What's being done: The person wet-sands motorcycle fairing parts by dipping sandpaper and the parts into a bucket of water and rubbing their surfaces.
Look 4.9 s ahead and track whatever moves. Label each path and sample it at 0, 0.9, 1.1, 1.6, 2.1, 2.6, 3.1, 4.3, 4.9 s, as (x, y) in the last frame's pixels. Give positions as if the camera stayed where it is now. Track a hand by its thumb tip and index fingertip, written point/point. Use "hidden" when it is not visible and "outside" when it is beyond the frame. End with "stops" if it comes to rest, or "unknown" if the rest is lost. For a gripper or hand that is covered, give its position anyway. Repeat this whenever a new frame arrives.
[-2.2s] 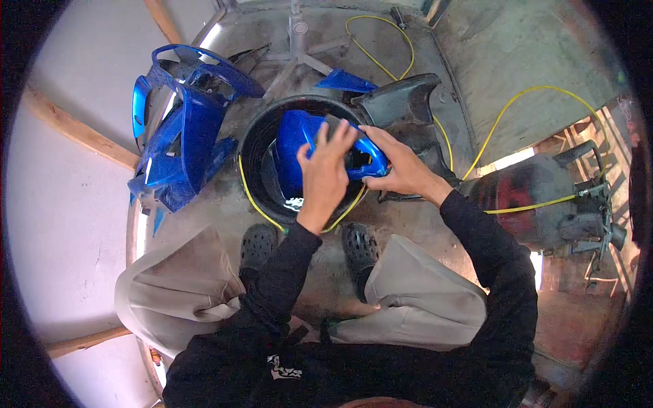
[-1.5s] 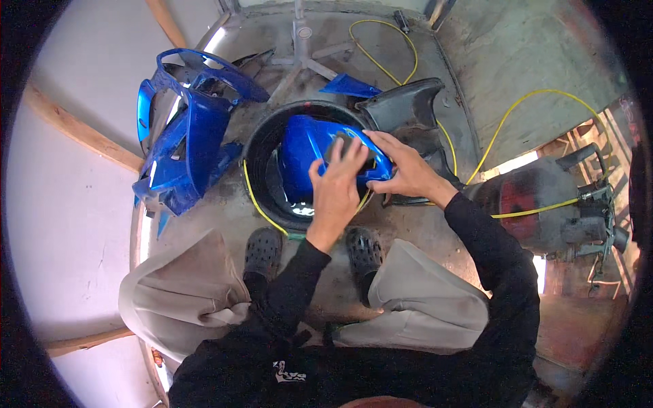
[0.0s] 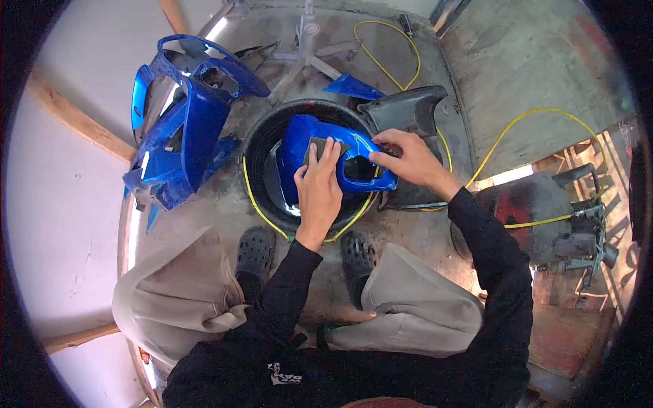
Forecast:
glossy blue side fairing with oval opening: (304, 148) (303, 147) (316, 151) (307, 151) (307, 151) (331, 160) (328, 161) (327, 159) (335, 143)
dark gray sandpaper piece: (326, 149) (321, 148) (348, 155) (334, 142) (331, 135) (311, 142) (293, 149) (297, 118) (253, 150)
left hand: (332, 168)/(337, 141) (333, 168)/(337, 140) (353, 174)/(367, 146) (348, 160)/(354, 132) (344, 154)/(354, 129) (311, 141)/(316, 124) (296, 143)/(274, 133) (288, 113)/(291, 107) (260, 158)/(258, 146)
right hand: (373, 155)/(376, 138) (378, 167)/(371, 139) (383, 168)/(375, 137) (380, 166)/(375, 142) (381, 164)/(371, 150) (384, 164)/(378, 165) (379, 186)/(375, 163) (377, 155)/(378, 151) (405, 135)/(402, 119)

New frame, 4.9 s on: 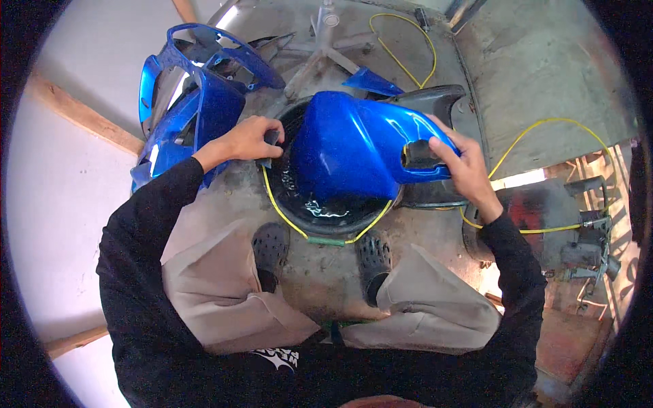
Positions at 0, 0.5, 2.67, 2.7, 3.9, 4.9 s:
glossy blue side fairing with oval opening: (359, 143) (385, 108) (258, 112) (278, 104) (254, 94) (260, 94)
dark gray sandpaper piece: (269, 146) (262, 158) (231, 177) (246, 168) (244, 172) (238, 152)
left hand: (277, 154)/(274, 141) (290, 144)/(282, 149) (251, 131)/(241, 110) (256, 127)/(245, 105) (248, 124)/(239, 107) (237, 104)/(226, 100)
right hand: (432, 139)/(427, 121) (479, 114)/(465, 116) (346, 155)/(352, 155) (350, 156)/(354, 154) (340, 175)/(345, 188) (318, 152)/(316, 172)

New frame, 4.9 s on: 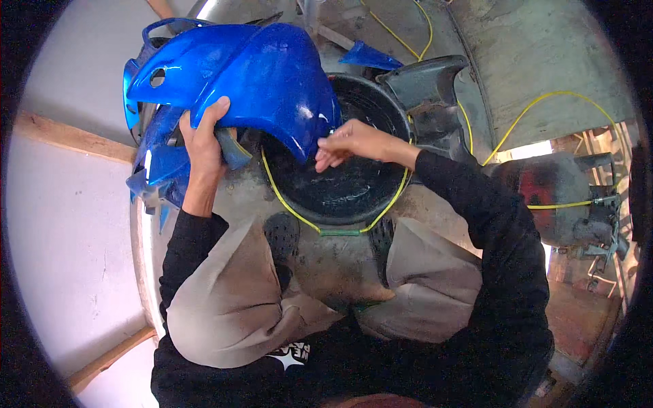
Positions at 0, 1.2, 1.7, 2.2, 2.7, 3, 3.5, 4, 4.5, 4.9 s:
glossy blue side fairing with oval opening: (250, 82) (312, 85) (396, 94) (427, 132) (374, 133) (372, 133) (375, 136) (360, 150) (367, 155) (403, 142)
dark gray sandpaper piece: (234, 149) (220, 135) (300, 135) (288, 177) hidden hidden hidden (323, 111) (371, 117) (389, 135)
left hand: (225, 97)/(213, 93) (219, 78)/(226, 87) (316, 83)/(329, 124) (319, 156)/(301, 159) (304, 163)/(309, 157) (301, 166)/(302, 158) (309, 169)/(312, 166) (323, 116)/(331, 103) (355, 123)/(373, 109) (369, 143)/(394, 129)
right hand: (320, 137)/(320, 157) (393, 128)/(377, 116) (467, 133)/(458, 123) (465, 137)/(456, 94) (407, 127)/(407, 75) (419, 120)/(419, 100) (420, 115)/(424, 128) (420, 122)/(410, 139) (417, 145)/(405, 152) (395, 163)/(388, 147)

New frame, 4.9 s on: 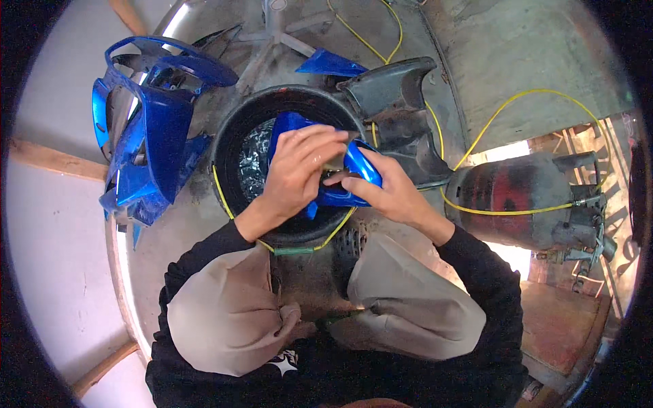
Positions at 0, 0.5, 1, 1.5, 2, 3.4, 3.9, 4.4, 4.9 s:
glossy blue side fairing with oval opening: (352, 158) (340, 150) (288, 136) (289, 140) (284, 143) (325, 157) (327, 158) (278, 134) (289, 143)
dark gray sandpaper piece: (338, 151) (328, 139) (327, 176) (333, 180) (324, 172) (311, 136) (317, 143) (323, 162) (336, 172)
left hand: (318, 161)/(342, 145) (311, 145)/(331, 131) (310, 170)/(336, 157) (309, 182)/(338, 166) (311, 185)/(335, 164) (301, 155)/(311, 130) (301, 161)/(317, 139) (307, 172)/(326, 150) (317, 191)/(340, 171)
right hand: (343, 181)/(337, 164) (348, 184)/(335, 171) (342, 185)/(327, 171) (340, 184)/(330, 170) (334, 183)/(319, 165) (326, 184)/(316, 166) (326, 186)/(318, 172) (326, 186)/(314, 173) (333, 179)/(327, 158)

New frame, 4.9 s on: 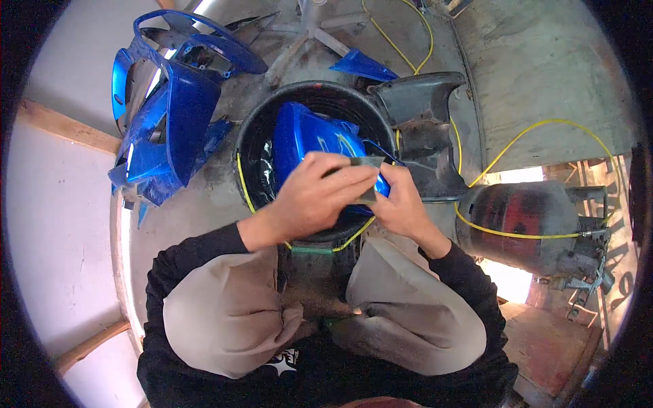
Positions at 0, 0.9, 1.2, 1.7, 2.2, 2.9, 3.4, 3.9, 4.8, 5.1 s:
glossy blue side fairing with oval opening: (319, 141) (359, 161) (312, 129) (329, 158) (312, 141) (358, 166) (358, 166) (358, 162) (312, 139) (335, 152)
dark gray sandpaper piece: (365, 176) (346, 141) (359, 162) (319, 126) (356, 187) (346, 148) (346, 148) (344, 141) (362, 174) (342, 118)
left hand: (344, 193)/(370, 176) (333, 165)/(350, 140) (340, 177)/(362, 157) (311, 132)/(328, 114) (337, 190)/(362, 170) (329, 163)/(348, 144) (329, 157)/(346, 141) (328, 152)/(346, 131) (342, 186)/(367, 171) (325, 126)/(340, 114)
right hand: (361, 182)/(357, 161) (348, 186)/(345, 170) (353, 188)/(346, 171) (357, 186)/(344, 168) (354, 195)/(343, 176) (348, 189)/(340, 171) (343, 193)/(336, 178) (345, 183)/(337, 169) (349, 186)/(343, 173) (355, 176)/(339, 164)

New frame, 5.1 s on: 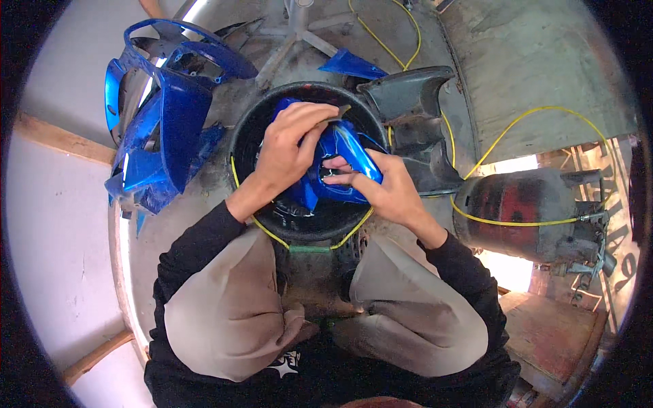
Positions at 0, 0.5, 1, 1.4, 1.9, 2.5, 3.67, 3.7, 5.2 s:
glossy blue side fairing with oval opening: (332, 148) (350, 145) (352, 157) (361, 149) (335, 157) (333, 152) (283, 147) (282, 148) (285, 156)
dark gray sandpaper piece: (337, 114) (346, 121) (345, 132) (341, 139) (321, 119) (316, 126) (218, 131) (209, 131) (259, 150)
left hand: (320, 123)/(334, 110) (334, 135)/(351, 120) (331, 145)/(349, 126) (337, 148)/(354, 123) (312, 128)/(327, 112) (305, 137)/(317, 123) (209, 128)/(218, 124) (202, 126)/(211, 120) (244, 160)/(258, 140)
right hand: (351, 171)/(335, 160) (347, 179)/(350, 160) (340, 195)/(340, 157) (377, 182)/(377, 137) (405, 140)/(386, 118) (371, 99)/(380, 78) (283, 170)/(279, 91) (283, 170)/(280, 91) (280, 176)/(278, 125)

